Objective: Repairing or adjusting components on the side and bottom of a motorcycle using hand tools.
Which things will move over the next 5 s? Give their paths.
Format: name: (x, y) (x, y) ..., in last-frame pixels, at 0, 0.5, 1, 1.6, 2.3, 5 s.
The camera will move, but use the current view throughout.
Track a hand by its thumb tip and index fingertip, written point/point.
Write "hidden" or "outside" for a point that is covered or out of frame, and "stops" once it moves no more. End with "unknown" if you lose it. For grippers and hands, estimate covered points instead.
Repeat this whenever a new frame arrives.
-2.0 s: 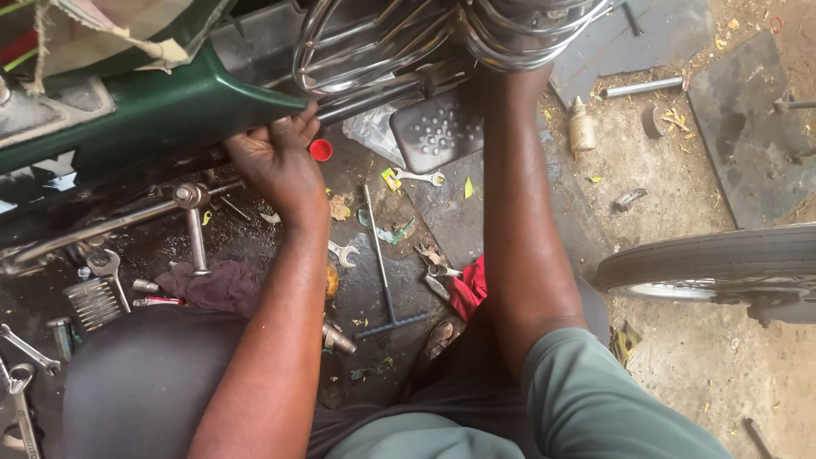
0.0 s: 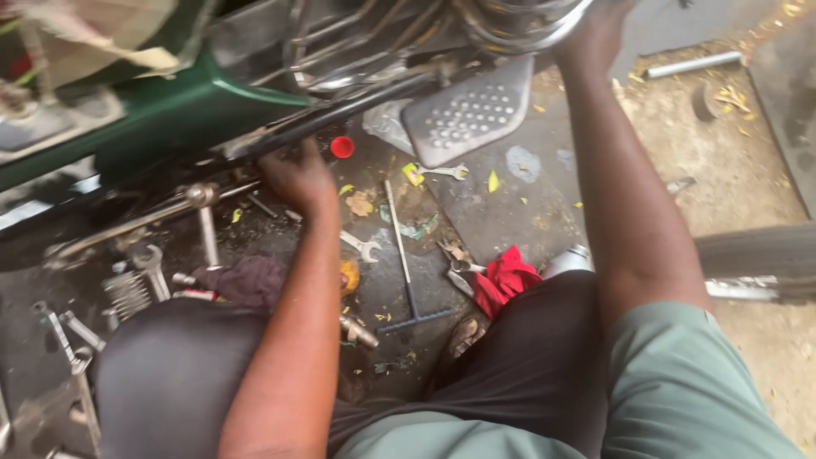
silver metal chain cover: (351, 51) (356, 51) (368, 40) (410, 57) (395, 39) hidden
left hand: (304, 130)/(273, 136) (313, 137)/(298, 131) (331, 121)/(309, 121) (387, 74)/(390, 65) (411, 67)/(403, 55) (452, 64)/(454, 74)
right hand: (579, 1)/outside outside outside (559, 24)/(556, 21) (573, 7)/(565, 7) unknown

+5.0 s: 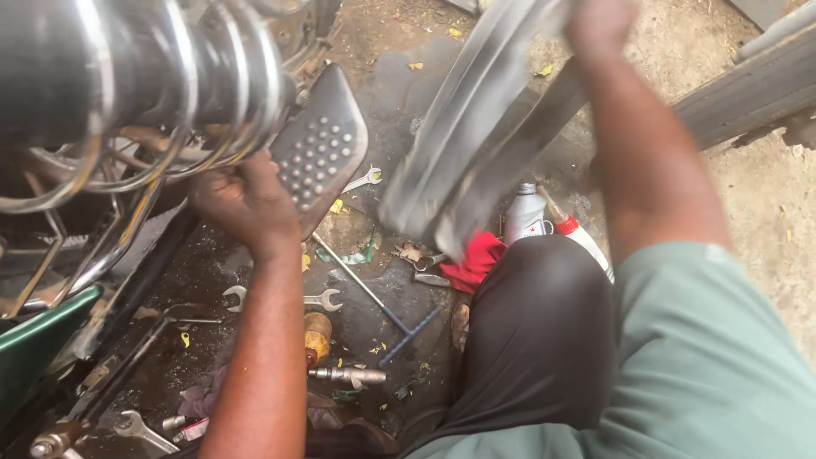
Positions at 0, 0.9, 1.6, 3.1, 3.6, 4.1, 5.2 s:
silver metal chain cover: hidden (461, 156) (428, 172) stops
amber oil squeeze bottle: (316, 337) (316, 337) (301, 322) (289, 284) (255, 194) (244, 158) (246, 154)
spoked motorcycle rear wheel: hidden hidden hidden (110, 172) (110, 172) (110, 172) (153, 92)

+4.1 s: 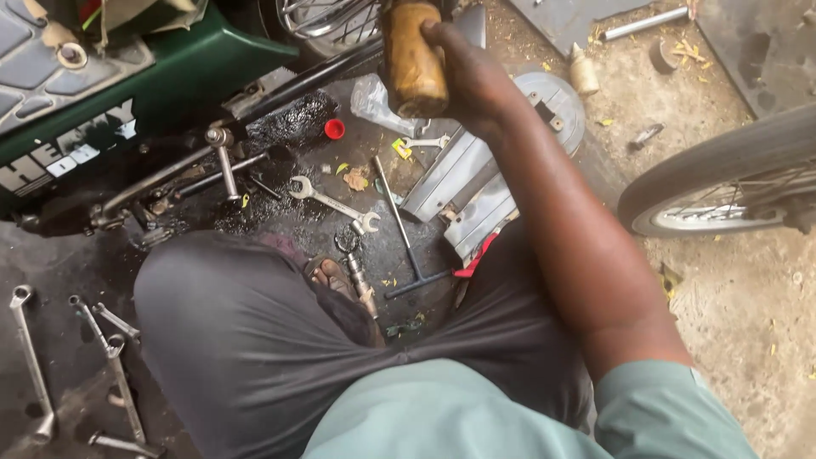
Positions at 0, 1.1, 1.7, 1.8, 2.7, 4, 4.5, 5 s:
amber oil squeeze bottle: (416, 57) (408, 41) (408, 30) (408, 33) (407, 36) (414, 50) stops
spoked motorcycle rear wheel: (325, 26) (319, 28) (292, 11) (310, 13) (367, 8) outside (390, 11) outside
left hand: (325, 304)/(303, 220) (335, 92)/(327, 95) (319, 88)/(321, 93) (319, 83)/(320, 87) (329, 89)/(328, 99) (343, 87)/(335, 92) (339, 93)/(331, 97) (329, 91)/(321, 94)
right hand: (427, 29)/(398, 42) (431, 20)/(404, 41) (426, 16)/(400, 41) (426, 13)/(399, 35) (428, 16)/(409, 29) (439, 26)/(422, 39) stops

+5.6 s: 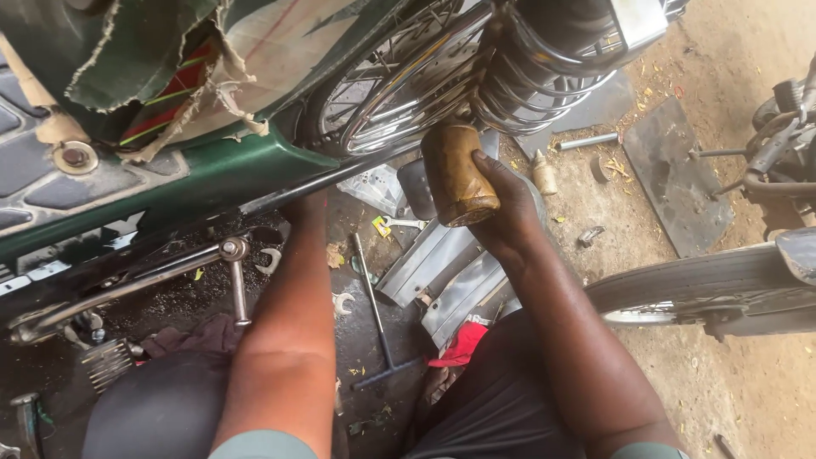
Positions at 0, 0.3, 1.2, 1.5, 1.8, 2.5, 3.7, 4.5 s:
amber oil squeeze bottle: (459, 172) (463, 175) (457, 171) (458, 173) (459, 171) (463, 170) (453, 176) (417, 309)
spoked motorcycle rear wheel: (389, 83) (393, 89) (398, 69) (397, 77) (400, 82) (397, 87) (388, 84) (446, 145)
left hand: (321, 160)/(311, 162) (328, 168)/(318, 170) (323, 163)/(308, 160) (321, 158)/(302, 156) (330, 159)/(320, 162) (332, 173)/(323, 171) (317, 168)/(307, 170) (318, 191)/(315, 184)
right hand: (482, 155)/(456, 154) (485, 157)/(456, 154) (481, 151)/(452, 148) (481, 153)/(454, 151) (481, 151)/(454, 148) (489, 147)/(458, 146) (482, 155)/(447, 158) (421, 328)/(409, 284)

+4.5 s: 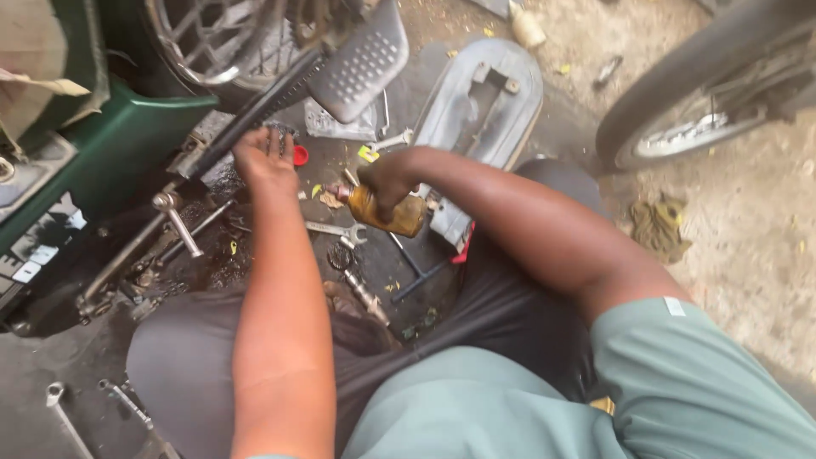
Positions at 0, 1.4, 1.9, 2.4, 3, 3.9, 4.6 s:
amber oil squeeze bottle: (380, 208) (372, 268) stops
long offset ring spanner: (385, 110) (385, 110) (385, 110) (385, 110) (405, 84) (449, 29) outside
right hand: (376, 221)/(363, 188) (374, 240)/(352, 235) (349, 244)/(342, 231) (347, 220)/(345, 211) (357, 151)/(371, 126) (415, 74)/(411, 81) outside/(388, 2)

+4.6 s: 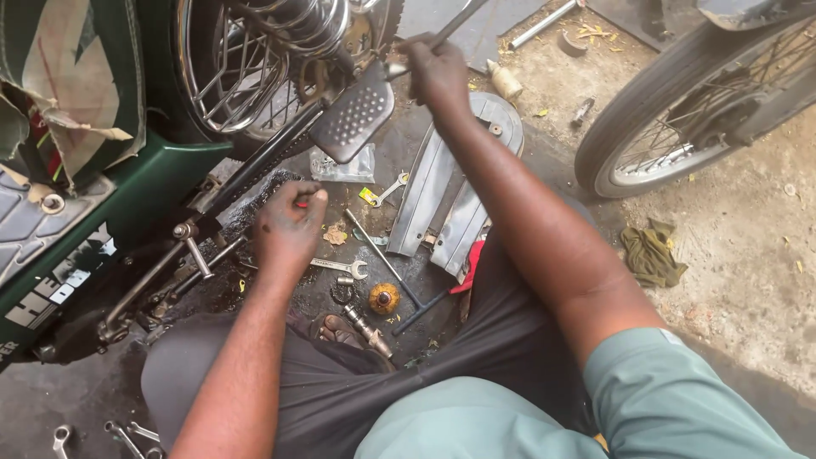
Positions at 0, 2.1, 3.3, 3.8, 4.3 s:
long offset ring spanner: (440, 36) (354, 20) (399, 16) hidden hidden
left hand: (319, 193)/(312, 190) (366, 66)/(339, 73) (366, 79)/(343, 78) (364, 77)/(344, 80) (362, 78)/(339, 77)
right hand: (402, 49)/(391, 59) outside outside unknown

